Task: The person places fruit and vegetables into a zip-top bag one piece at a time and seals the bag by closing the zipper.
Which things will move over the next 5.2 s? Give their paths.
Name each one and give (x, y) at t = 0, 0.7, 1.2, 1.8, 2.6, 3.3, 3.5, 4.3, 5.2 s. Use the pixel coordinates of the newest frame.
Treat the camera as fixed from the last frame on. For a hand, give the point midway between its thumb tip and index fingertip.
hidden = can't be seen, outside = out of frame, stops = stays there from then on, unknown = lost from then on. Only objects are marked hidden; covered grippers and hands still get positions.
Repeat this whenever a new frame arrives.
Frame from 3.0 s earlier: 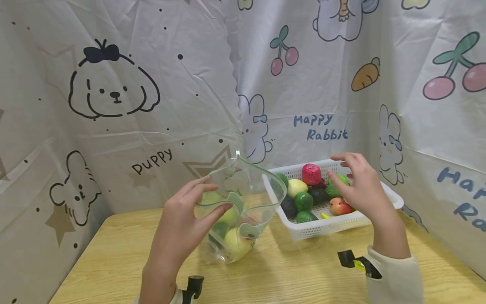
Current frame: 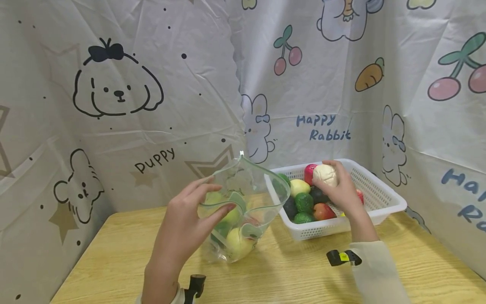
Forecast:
white cabbage: (325, 177) (313, 160) (282, 181) (277, 184) (273, 188) (272, 190) (272, 190) (215, 237) (215, 237)
right hand: (312, 170) (304, 159) (274, 181) (269, 183) (266, 189) (264, 189) (264, 189) (265, 188) (262, 195)

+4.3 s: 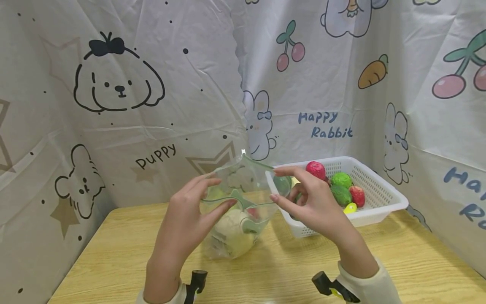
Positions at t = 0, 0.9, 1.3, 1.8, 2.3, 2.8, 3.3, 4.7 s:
clear zip-top bag: (239, 208) (236, 205) (230, 205) (231, 204) stops
green avocado: (305, 217) (305, 217) (305, 217) (305, 217) (305, 217) (302, 215) (300, 216) (304, 169)
left hand: (224, 191) (218, 184) (198, 175) (205, 178) (210, 180) (216, 182) stops
right hand: (267, 185) (264, 192) (259, 193) (271, 184) (293, 174) (289, 207) (285, 213) (292, 167)

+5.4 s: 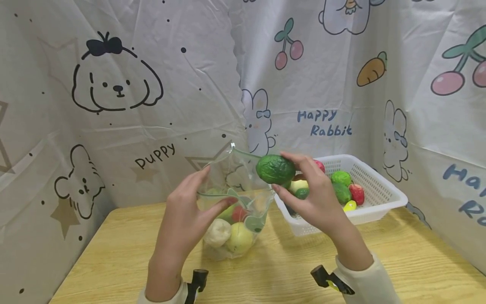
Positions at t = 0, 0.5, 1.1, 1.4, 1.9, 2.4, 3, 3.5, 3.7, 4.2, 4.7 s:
green avocado: (276, 170) (273, 174) (273, 174) (273, 174) (252, 216) stops
yellow banana: (349, 206) (349, 206) (349, 206) (349, 206) (349, 206) (349, 206) (349, 206) (349, 206) (349, 206) (342, 209) (338, 211)
right hand: (271, 171) (268, 172) (266, 173) (267, 174) (268, 174) (268, 175) (283, 167) (301, 165) (312, 172) (322, 197) (324, 198)

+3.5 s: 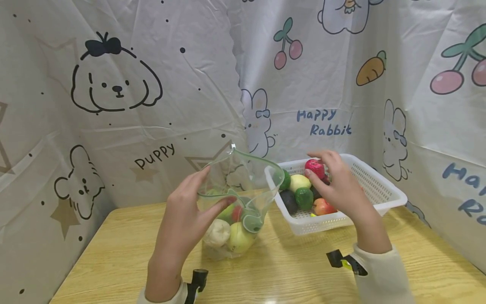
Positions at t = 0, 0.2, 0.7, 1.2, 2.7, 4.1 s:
yellow banana: (347, 206) (347, 206) (341, 209) (337, 211) (334, 212) (334, 195)
right hand: (300, 165) (312, 171) (322, 197) (323, 198) (320, 200) (313, 201)

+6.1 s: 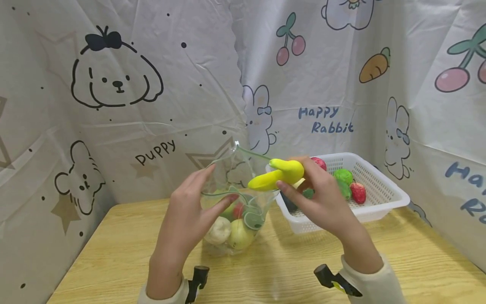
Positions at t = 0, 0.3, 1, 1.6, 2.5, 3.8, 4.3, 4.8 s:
yellow banana: (283, 174) (273, 180) (267, 185) (238, 228) stops
green avocado: (308, 194) (308, 194) (308, 194) (308, 194) (308, 194) (304, 210) (305, 211) (298, 209)
right hand: (274, 176) (272, 176) (265, 182) (258, 186) (284, 169) (292, 200) (293, 210) (285, 211)

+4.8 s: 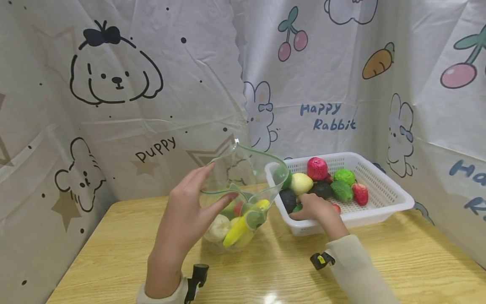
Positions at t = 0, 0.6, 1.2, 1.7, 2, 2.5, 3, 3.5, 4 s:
clear zip-top bag: (238, 198) (237, 198) (235, 197) (233, 199) (229, 199) (226, 200) (220, 198) (214, 194) (219, 202)
green avocado: (299, 207) (299, 207) (304, 152) (248, 164) (229, 177) (191, 211) stops
left hand: (222, 178) (220, 176) (216, 174) (210, 174) (205, 173) (195, 169) (186, 168) (180, 163) (198, 187)
right hand: (286, 209) (287, 206) (289, 149) (240, 162) (232, 164) (249, 169) (237, 152) (235, 151) (253, 169)

